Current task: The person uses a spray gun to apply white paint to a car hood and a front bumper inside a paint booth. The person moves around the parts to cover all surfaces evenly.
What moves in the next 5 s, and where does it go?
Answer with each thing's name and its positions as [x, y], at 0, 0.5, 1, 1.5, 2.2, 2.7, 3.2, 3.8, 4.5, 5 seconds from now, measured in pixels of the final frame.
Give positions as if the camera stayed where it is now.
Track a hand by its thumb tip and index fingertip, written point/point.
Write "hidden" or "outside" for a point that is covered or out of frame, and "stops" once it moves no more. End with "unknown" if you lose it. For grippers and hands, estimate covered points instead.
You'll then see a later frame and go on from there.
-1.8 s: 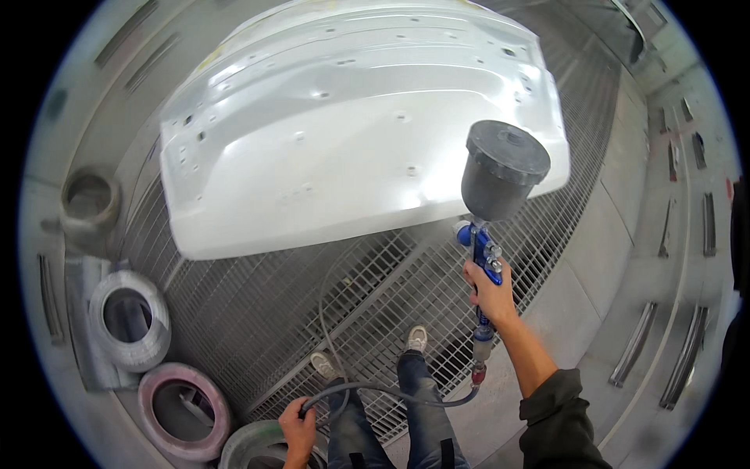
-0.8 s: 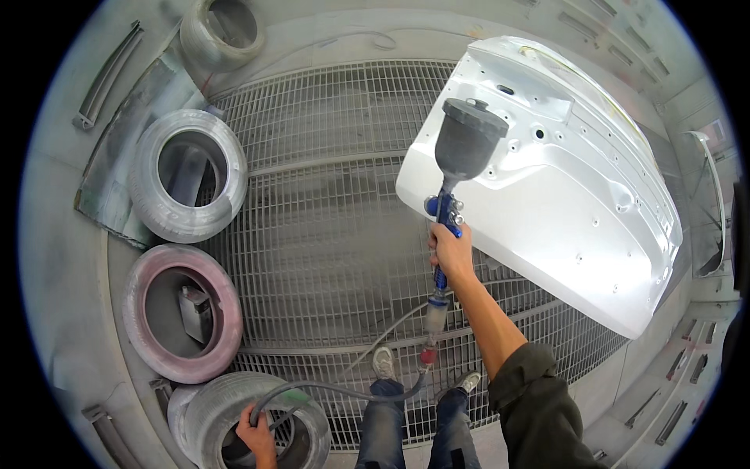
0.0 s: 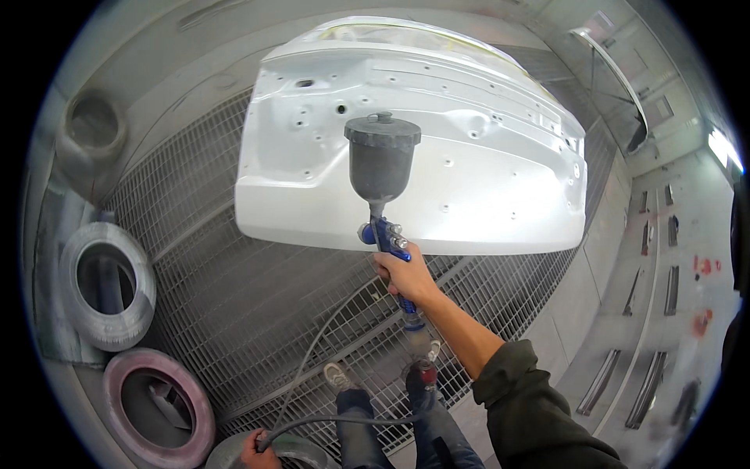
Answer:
blue spray gun with grey cup: [381, 230] [533, 244] [591, 244] [610, 242] [584, 236] [519, 228] [385, 197] [242, 183] [430, 189] [558, 209]
dark grey air hose: [346, 420] [448, 408] [527, 377] [565, 349] [505, 372] [415, 404] [328, 417] [261, 408] [365, 407] [478, 386]
left hand: [264, 444]/[256, 432] [362, 423]/[361, 411] [469, 400]/[468, 391] [525, 380]/[519, 373] [442, 388]/[440, 375] [323, 419]/[320, 407] [240, 429]/[236, 427] [210, 445]/[210, 446] [260, 416]/[253, 398] [379, 392]/[373, 377]
right hand: [377, 256]/[376, 245] [530, 263]/[531, 270] [588, 258]/[590, 262] [606, 252]/[606, 255] [581, 251]/[580, 253] [514, 249]/[511, 244] [379, 226]/[383, 231] [240, 202]/[243, 206] [428, 211]/[422, 200] [557, 225]/[559, 229]

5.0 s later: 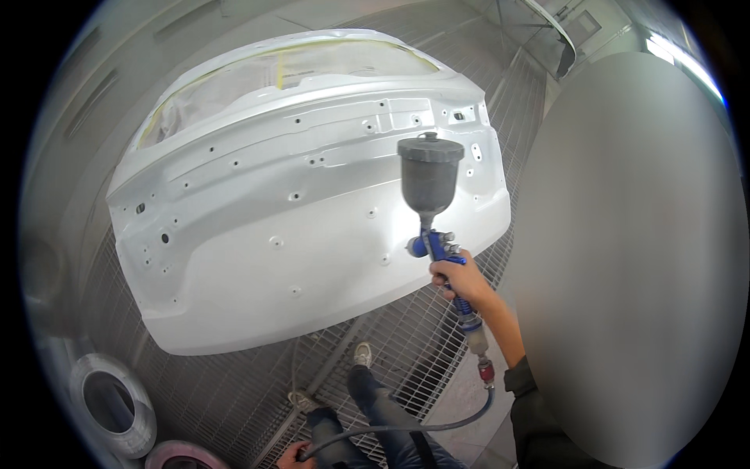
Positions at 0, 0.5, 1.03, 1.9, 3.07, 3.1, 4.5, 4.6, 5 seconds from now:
blue spray gun with grey cup: [432, 243] [521, 210] [436, 222] [174, 295] [186, 252] [193, 248] [530, 194] [527, 209] [374, 376]
dark grey air hose: [404, 428] [447, 387] [381, 418] [263, 463] [293, 443] [294, 442] [439, 371] [434, 376] [406, 448]
left hand: [309, 453]/[301, 442] [361, 432]/[357, 421] [286, 446]/[280, 433] outside outside/[216, 461] outside/[217, 460] [355, 426]/[346, 419] [357, 424]/[348, 419] [390, 426]/[380, 423]
right hand: [434, 266]/[437, 270] [516, 226]/[517, 226] [430, 248]/[434, 251] [181, 319]/[186, 321] [190, 280]/[195, 280] [197, 276]/[203, 277] [522, 210]/[522, 202] [520, 229]/[519, 217] [397, 403]/[397, 362]

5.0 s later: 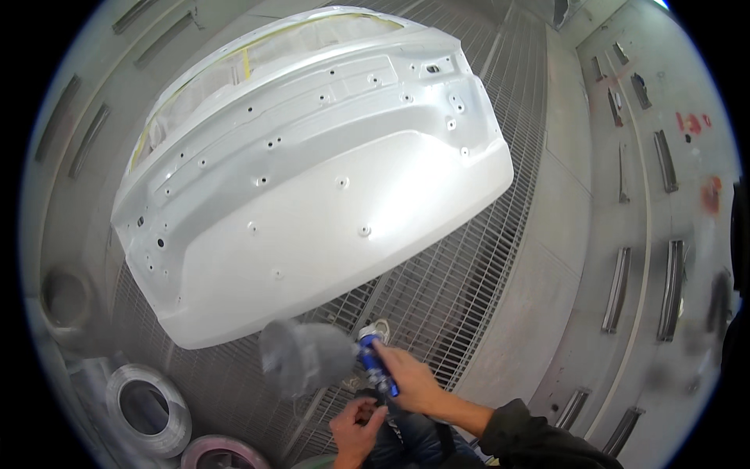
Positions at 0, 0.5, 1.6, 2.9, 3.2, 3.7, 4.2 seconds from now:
blue spray gun with grey cup: [357, 354] [335, 383] [544, 132] [157, 322] [158, 360] [431, 248] [564, 192]
dark grey air hose: [396, 431] outside [498, 312] [286, 443] [292, 462] [391, 411] [472, 333]
left hand: [379, 407]/[369, 404] [361, 415]/[357, 422] [432, 378]/[423, 371] outside outside [309, 447]/[304, 435] [408, 397]/[404, 387]
right hand: [386, 382]/[379, 338] [366, 415]/[361, 373] [540, 143]/[542, 151] [177, 352]/[172, 315] [177, 382]/[169, 359] [428, 283]/[425, 278] [556, 209]/[554, 206]

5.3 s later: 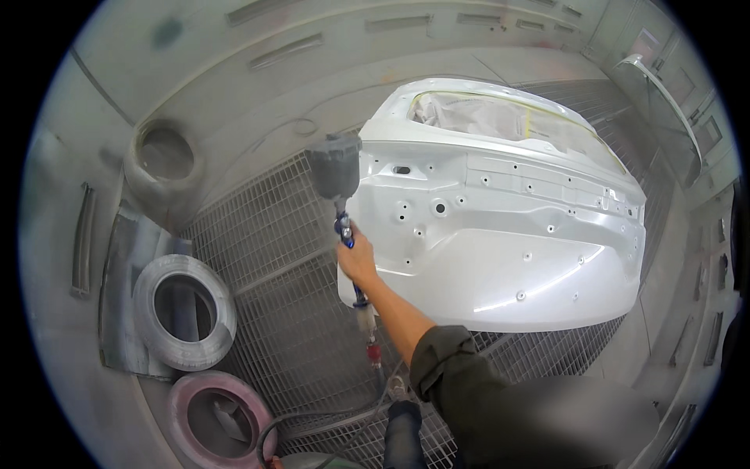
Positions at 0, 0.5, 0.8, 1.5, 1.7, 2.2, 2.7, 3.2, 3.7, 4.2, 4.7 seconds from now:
blue spray gun with grey cup: [343, 223] [513, 222] [620, 239] [667, 237] [664, 233] [602, 209] [425, 173] [357, 143] [458, 144] [592, 177] [659, 207]
dark grey air hose: [322, 414] [414, 400] [526, 394] [604, 353] [599, 356] [474, 383] [342, 377] [327, 356] [373, 353] [506, 365] [584, 367]
left hand: [275, 460]/[269, 459] [330, 419]/[325, 414] [455, 414]/[450, 406] [563, 385]/[558, 386] [557, 379]/[550, 379] [392, 405]/[391, 413] [306, 430]/[303, 432] [316, 436]/[308, 441] [322, 412]/[324, 420] [443, 413]/[439, 423] [550, 423]/[538, 425]
right hand: [342, 239]/[354, 221] [510, 237]/[508, 237] [616, 249]/[615, 258] [663, 241]/[663, 245] [661, 240]/[660, 245] [596, 222]/[595, 223] [417, 191]/[432, 175] [353, 158]/[367, 144] [454, 159]/[462, 146] [589, 191]/[587, 188] [657, 219]/[658, 223]

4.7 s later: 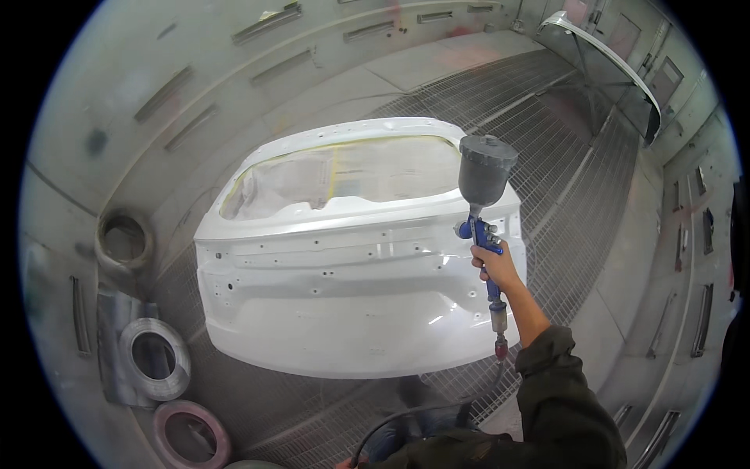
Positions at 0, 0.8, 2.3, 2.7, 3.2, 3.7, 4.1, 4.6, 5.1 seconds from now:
blue spray gun with grey cup: [479, 230] [573, 210] [552, 222] [526, 167] [475, 114] [445, 56] [375, 33] [350, 66] [511, 141]
dark grey air hose: [422, 409] [520, 378] [575, 299] [562, 243] [536, 190] [512, 149] [471, 125] [406, 91] [407, 116]
left hand: [358, 457]/[354, 456] [505, 444]/[498, 449] [601, 321]/[598, 324] [591, 272]/[591, 278] [576, 208]/[576, 215] [565, 156]/[568, 162] [527, 121]/[532, 124] [451, 68]/[451, 68] [434, 73]/[432, 75]
right hand: [472, 249]/[477, 253] [571, 218]/[565, 215] [560, 231]/[554, 223] [536, 184]/[531, 178] [487, 123]/[479, 122] [455, 60]/[451, 63] [387, 37]/[381, 40] [358, 64]/[356, 75] [506, 133]/[506, 144]

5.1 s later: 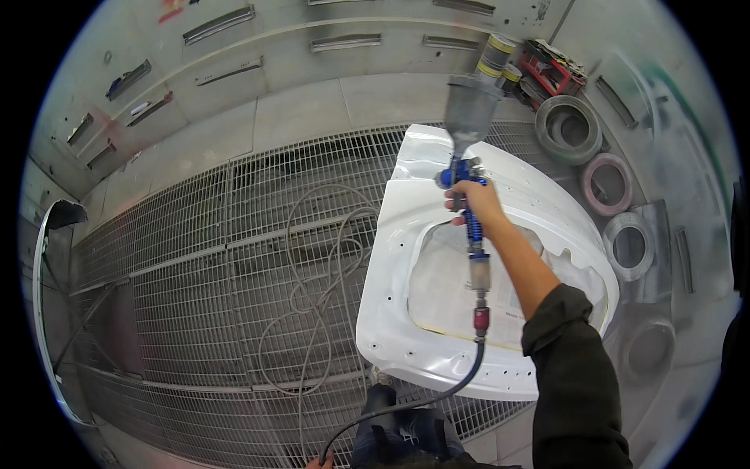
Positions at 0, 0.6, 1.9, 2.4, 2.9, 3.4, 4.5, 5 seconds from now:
blue spray gun with grey cup: [461, 174] [455, 169] [519, 195] [400, 211] [485, 224] [588, 257] [615, 233] [635, 263]
dark grey air hose: [404, 406] [417, 395] [445, 402] [395, 407] [404, 413] [455, 413] [525, 407] [542, 417]
left hand: [329, 459]/[330, 459] [350, 455]/[354, 458] [366, 452]/[363, 449] [338, 457]/[341, 463] [334, 464]/[334, 462] [383, 461]/[373, 464] [456, 452]/[447, 450] [482, 458]/[473, 457]
right hand: [454, 188]/[450, 187] [452, 183]/[453, 187] [517, 211]/[518, 213] [400, 226]/[397, 209] [483, 238]/[478, 231] [583, 268]/[581, 268] [613, 239]/[609, 242] [632, 269]/[630, 272]

